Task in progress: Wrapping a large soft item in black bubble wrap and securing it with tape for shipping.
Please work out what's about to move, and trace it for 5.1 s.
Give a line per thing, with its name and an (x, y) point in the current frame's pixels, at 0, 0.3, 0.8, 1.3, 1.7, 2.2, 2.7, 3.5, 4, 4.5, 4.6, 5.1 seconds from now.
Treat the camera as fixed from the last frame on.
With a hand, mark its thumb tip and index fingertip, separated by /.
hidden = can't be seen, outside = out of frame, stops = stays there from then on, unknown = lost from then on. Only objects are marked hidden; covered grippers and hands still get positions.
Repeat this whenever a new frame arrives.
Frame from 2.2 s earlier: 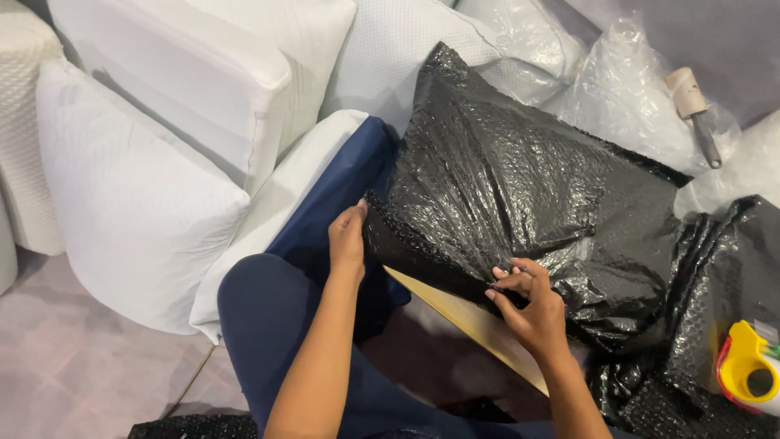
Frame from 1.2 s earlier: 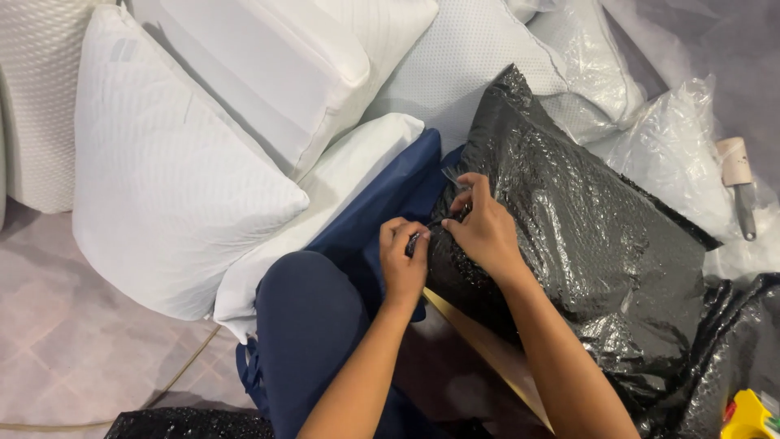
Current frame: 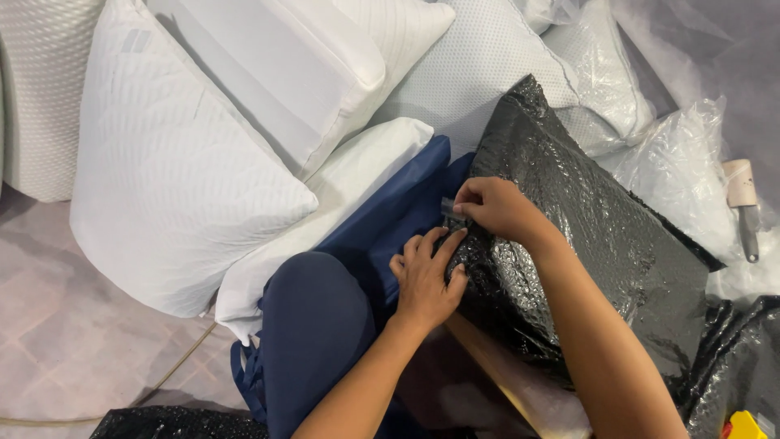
black bubble-wrapped package: (583, 254) (582, 251) (581, 249) (583, 249) (584, 250) (583, 251) (580, 251) (588, 259) (601, 265) (609, 272) (610, 274) (604, 284)
left hand: (461, 269)/(465, 231) (462, 268)/(465, 232) (463, 267)/(467, 232) (464, 267)/(467, 233) (465, 268)/(466, 238) (465, 267)/(465, 238) (463, 266)/(466, 234) (459, 268)/(454, 225) (447, 241)/(455, 222) (451, 238)/(459, 223) (453, 240)/(460, 223) (458, 255)/(452, 225)
right hand: (461, 210)/(459, 211) (453, 216)/(453, 218) (454, 216)/(452, 218) (458, 219)/(460, 223) (459, 218)/(464, 221) (459, 215)/(465, 207) (449, 207)/(451, 200) (454, 255)/(458, 222) (459, 251)/(465, 228) (494, 231)/(474, 209) (534, 241)/(508, 209) (581, 412)/(610, 395)

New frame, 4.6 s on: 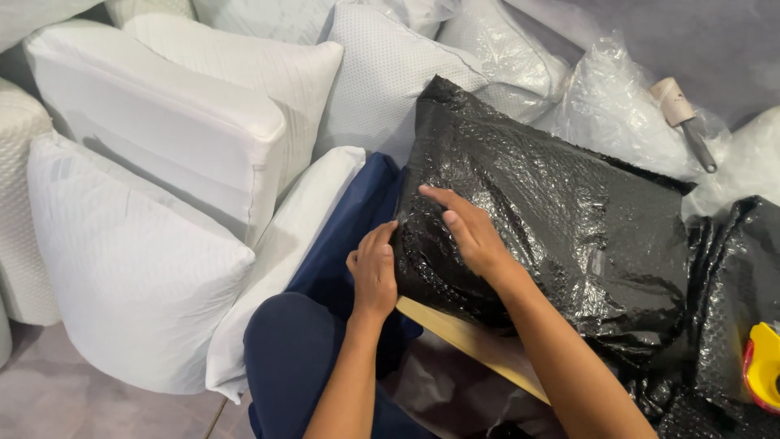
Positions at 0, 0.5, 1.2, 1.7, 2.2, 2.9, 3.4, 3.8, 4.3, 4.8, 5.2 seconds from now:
black bubble-wrapped package: (540, 222) (545, 232) (566, 255) (574, 268) (573, 275) (559, 283) (544, 292) (509, 303) (508, 296) (506, 306) (532, 296)
left hand: (386, 241)/(398, 221) (396, 253)/(390, 226) (406, 232)/(402, 219) (397, 233)/(408, 228) (387, 228)/(391, 220) (401, 223)/(392, 218) (406, 226)/(379, 218) (352, 178)/(342, 160) (396, 292)/(356, 261) (447, 323)/(411, 268) (484, 228)/(462, 157)
right hand: (450, 218)/(426, 195) (566, 360)/(589, 334) (652, 370)/(680, 360) (662, 380)/(677, 373) (671, 397)/(667, 383) (647, 375)/(644, 364) (634, 349)/(635, 343) (591, 413)/(589, 398) (633, 309)/(653, 292) (592, 280)/(585, 265) (616, 355)/(613, 342)

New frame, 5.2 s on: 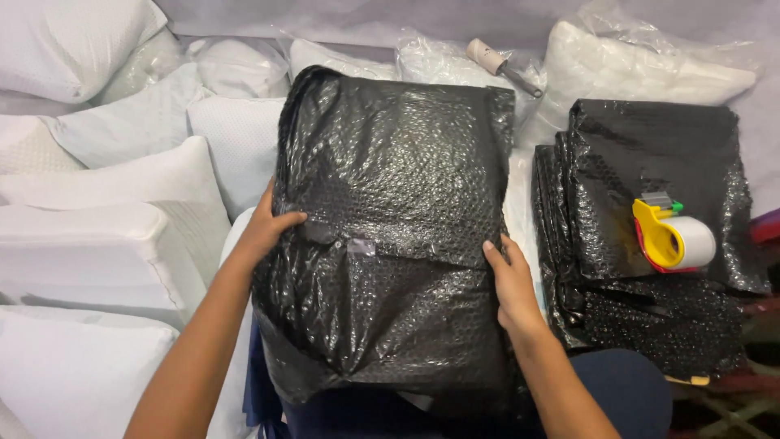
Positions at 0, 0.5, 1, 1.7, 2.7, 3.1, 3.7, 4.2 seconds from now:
black bubble-wrapped package: (390, 238) (400, 263) (375, 249) (376, 255) (384, 231) (376, 226) (376, 225) (374, 232)
left hand: (312, 205)/(278, 163) (294, 235)/(282, 206) (263, 302)/(219, 291) (286, 319)/(269, 301) (281, 255)/(254, 225) (243, 286)/(232, 280) (230, 298)/(233, 302) (267, 324)/(239, 308)
right hand: (482, 250)/(494, 241) (501, 285)/(511, 278) (444, 295)/(454, 281) (486, 167)/(507, 173) (495, 287)/(512, 265) (471, 299)/(483, 268) (488, 305)/(526, 270) (422, 333)/(421, 313)

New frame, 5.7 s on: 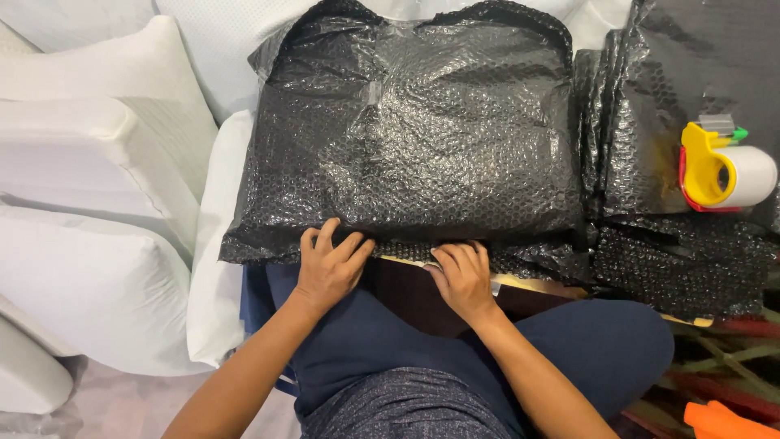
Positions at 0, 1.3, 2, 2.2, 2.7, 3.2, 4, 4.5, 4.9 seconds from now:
left hand: (367, 247)/(372, 240) (378, 246)/(377, 242) (371, 252)/(374, 247) (371, 251)/(375, 248) (376, 246)/(370, 242) (376, 230)/(373, 230) (373, 231)/(370, 230) (369, 232)/(367, 229) (367, 235)/(366, 229)
right hand: (431, 260)/(433, 252) (430, 254)/(431, 247) (414, 253)/(418, 256) (415, 249)/(416, 254) (414, 240)/(415, 245) (428, 247)/(429, 243) (557, 288)/(564, 265) (602, 266)/(585, 261) (598, 268)/(594, 251)

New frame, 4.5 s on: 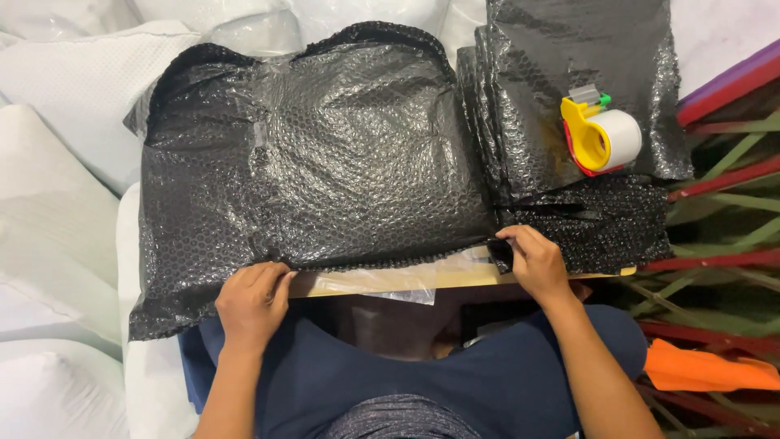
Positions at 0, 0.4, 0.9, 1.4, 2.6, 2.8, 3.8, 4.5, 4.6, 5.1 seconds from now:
yellow tape dispenser with roll: (600, 134) (600, 134) (609, 134) (607, 136) (369, 333) (372, 343) (369, 347) stops
left hand: (288, 272)/(285, 271) (285, 278)/(282, 272) (306, 295)/(298, 282) (333, 305)/(335, 295) (331, 321)/(362, 285) (336, 324)/(369, 296) (360, 306)/(375, 300) (371, 320)/(377, 303) (375, 328)/(377, 305) (369, 318)/(375, 309)
right hand: (516, 241)/(500, 241) (514, 243)/(506, 229) (604, 169)/(672, 131) (612, 173)/(661, 135) (404, 311)/(399, 281) (377, 315)/(379, 297) (389, 305)/(394, 309) (385, 313)/(386, 311) (386, 313)/(388, 314) (388, 317)/(388, 321)

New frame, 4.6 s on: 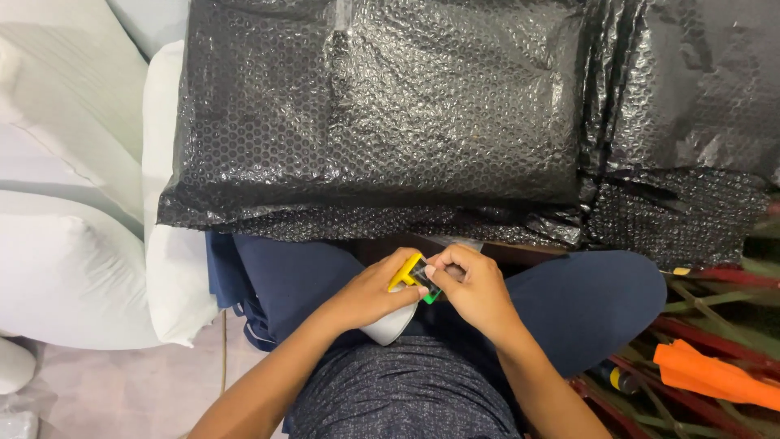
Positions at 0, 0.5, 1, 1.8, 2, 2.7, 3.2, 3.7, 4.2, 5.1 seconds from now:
yellow tape dispenser with roll: (397, 300) (396, 302) (394, 299) (395, 301) (394, 304) (395, 309) (394, 309) (398, 304) (399, 300) (430, 250)
left hand: (420, 289)/(421, 263) (415, 277)/(418, 266) (413, 274)/(419, 263) (417, 278)/(427, 265) (416, 280)/(427, 269) (413, 288)/(425, 278) (414, 294)/(423, 282) (421, 289)/(428, 276) (423, 285)/(429, 271) (458, 263)/(450, 225)
right hand: (431, 275)/(432, 276) (432, 279)/(432, 284) (428, 278)/(434, 281) (439, 260)/(444, 270) (435, 263)/(440, 274) (434, 268)/(438, 279) (431, 281)/(431, 283) (435, 267)/(436, 276) (432, 268)/(432, 270) (452, 234)/(455, 239)

